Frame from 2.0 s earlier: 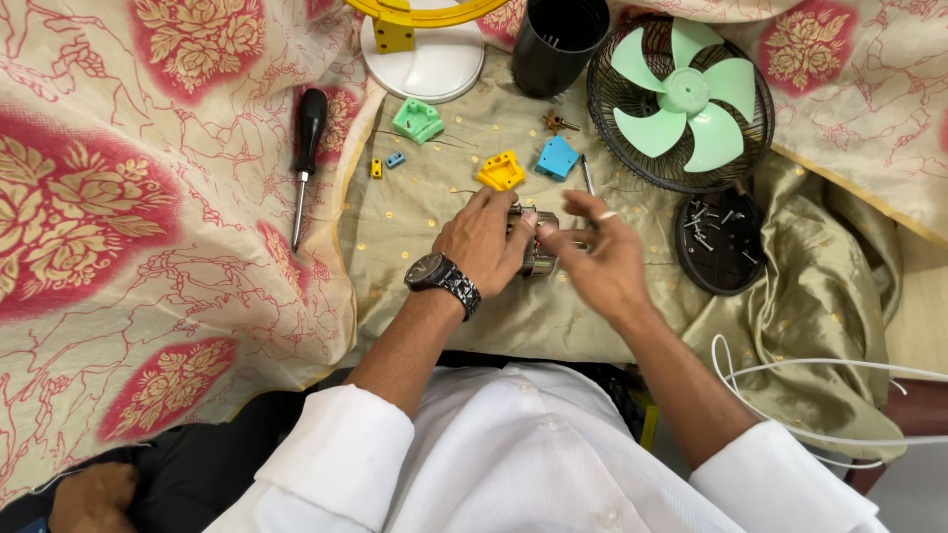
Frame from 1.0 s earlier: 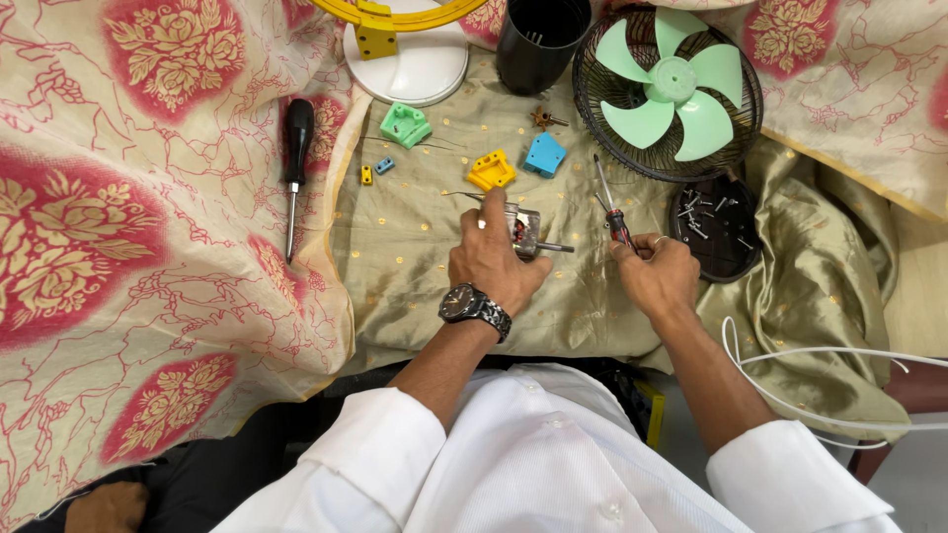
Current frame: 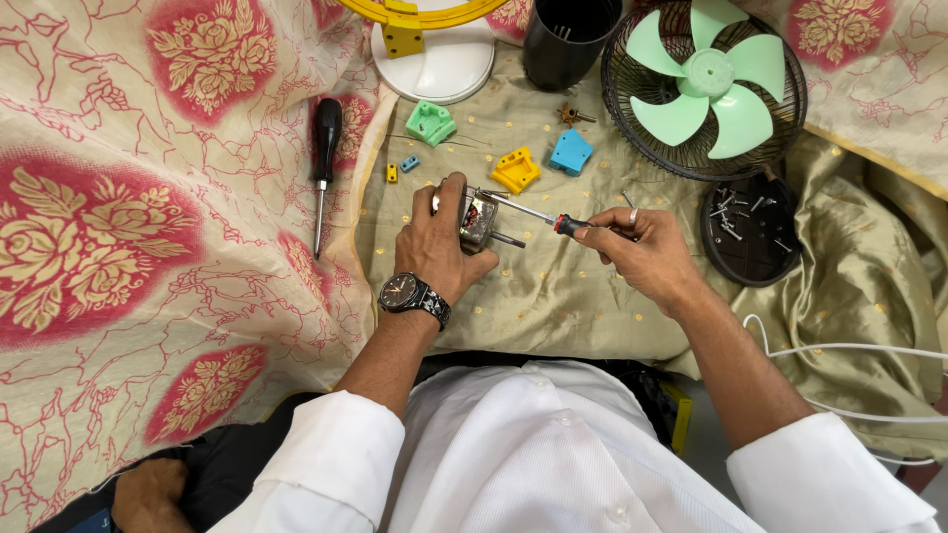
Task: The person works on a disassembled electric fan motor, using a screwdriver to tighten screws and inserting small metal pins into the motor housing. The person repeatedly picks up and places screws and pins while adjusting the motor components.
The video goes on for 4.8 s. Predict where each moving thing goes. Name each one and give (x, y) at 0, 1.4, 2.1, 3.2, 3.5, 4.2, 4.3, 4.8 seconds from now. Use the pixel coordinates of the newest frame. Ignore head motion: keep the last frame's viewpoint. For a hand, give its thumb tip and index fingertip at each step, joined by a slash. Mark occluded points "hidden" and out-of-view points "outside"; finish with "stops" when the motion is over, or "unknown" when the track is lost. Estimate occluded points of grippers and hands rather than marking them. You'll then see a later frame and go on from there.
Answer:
right hand: (579, 236)/(582, 240) (566, 244)/(586, 224) (569, 240)/(590, 228) (565, 249)/(576, 233) (562, 243)/(569, 223) (566, 237)/(574, 242) (563, 236)/(573, 241) (555, 247)/(567, 233)

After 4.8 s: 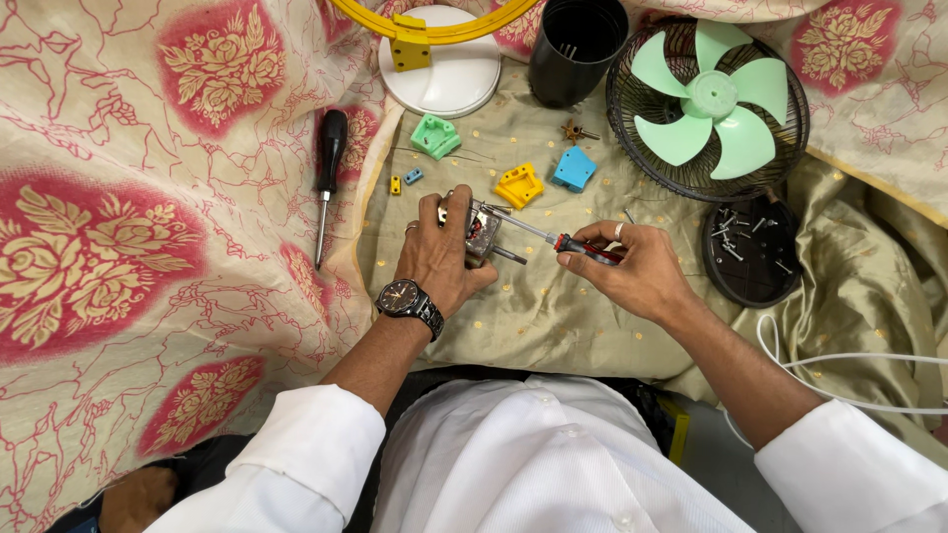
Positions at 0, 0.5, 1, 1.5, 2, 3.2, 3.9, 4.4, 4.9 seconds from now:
left hand: (483, 275)/(464, 192) (483, 270)/(461, 191) (484, 275)/(464, 191) (482, 277)/(462, 189) (482, 275)/(465, 188) (482, 274)/(460, 161) stops

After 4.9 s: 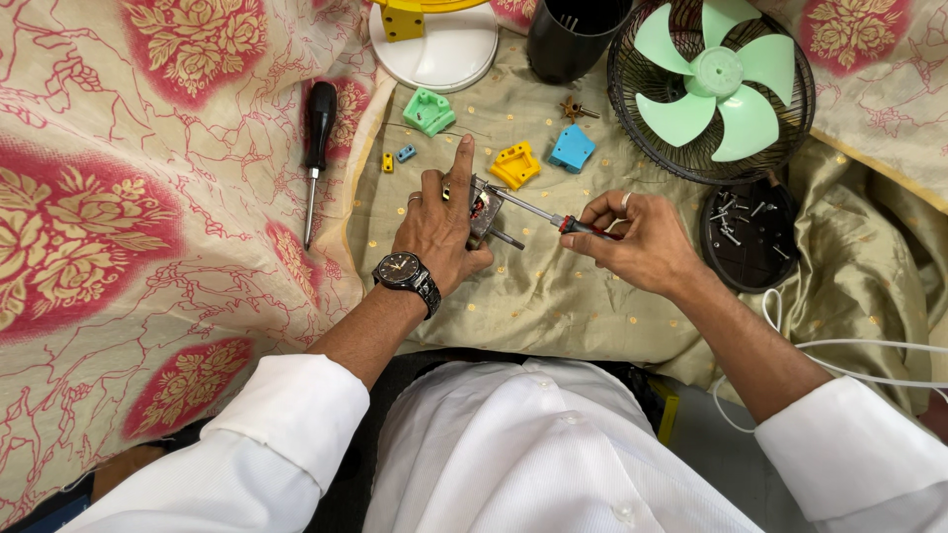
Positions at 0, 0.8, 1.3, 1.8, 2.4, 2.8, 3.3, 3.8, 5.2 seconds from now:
red and black screwdriver: (569, 225) (569, 226) (570, 231) (643, 242) (629, 233) stops
long metal screw: (628, 198) (628, 198) (628, 198) (628, 198) (628, 198) (628, 198) (639, 174) (614, 180) (514, 224)
left hand: (479, 260)/(463, 138) (481, 260)/(453, 137) (483, 259)/(465, 140) (494, 239)/(414, 135) (468, 189)/(456, 190) (456, 190)/(452, 178) (496, 220)/(439, 145) (486, 182)/(441, 182) (478, 188)/(456, 192)
right hand: (570, 243)/(585, 231) (569, 240)/(574, 237) (572, 237)/(580, 249) (627, 248)/(633, 259) (647, 233)/(654, 237) (649, 206)/(656, 194) (631, 215)/(648, 169) (624, 183)/(617, 176) (527, 256)/(517, 224)

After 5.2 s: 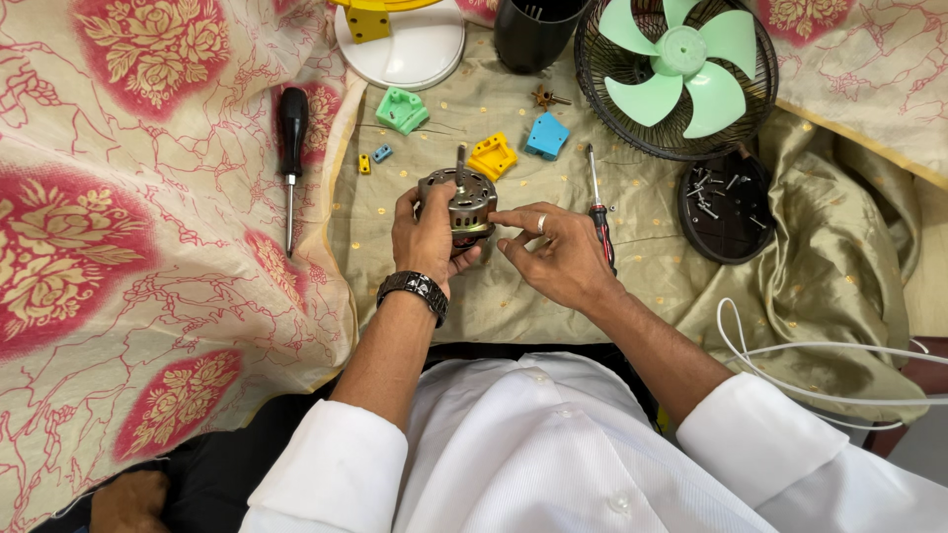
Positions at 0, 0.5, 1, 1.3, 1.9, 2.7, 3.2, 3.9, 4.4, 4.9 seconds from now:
metal fan motor: (461, 206) (468, 211) (480, 222) (480, 215) (484, 205) (470, 206) stops
long metal screw: (487, 216) hidden hidden hidden hidden (481, 177) stops
left hand: (451, 183)/(431, 189) (435, 183)/(472, 199) (441, 201)/(457, 230) (442, 203)/(431, 212) (499, 236)/(488, 176) (493, 224)/(465, 177) (501, 228)/(466, 177) stops
right hand: (505, 248)/(493, 216) (495, 252)/(489, 188) (505, 252)/(493, 196) (510, 247)/(488, 184) (536, 210)/(523, 171) (641, 214)/(640, 206) (723, 231)/(722, 223) (709, 209)/(716, 194) (762, 225)/(747, 208) (710, 219)/(715, 205)

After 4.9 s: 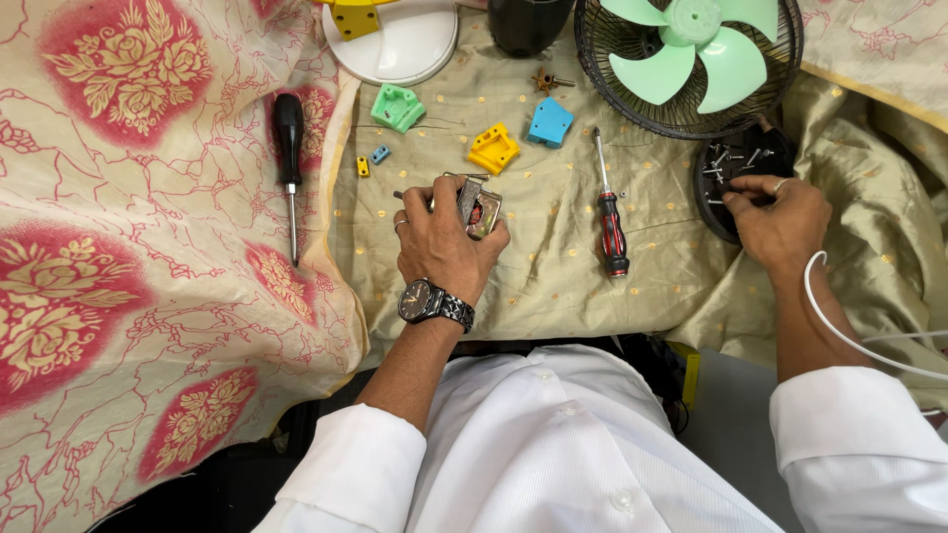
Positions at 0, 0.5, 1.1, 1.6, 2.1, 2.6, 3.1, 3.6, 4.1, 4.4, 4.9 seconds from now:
small metal nut: (621, 194) (621, 194) (621, 194) (621, 194) (621, 194) (621, 194) (626, 193) (511, 198) (486, 189) stops
right hand: (731, 199)/(736, 183) (722, 185)/(733, 172) (731, 194)/(739, 178) (717, 207)/(717, 195) (718, 203)/(723, 188) (693, 179)/(694, 164) (629, 196)/(635, 191) (520, 201)/(516, 192) (497, 192)/(489, 185) (498, 193)/(497, 191) (499, 195)/(488, 185)

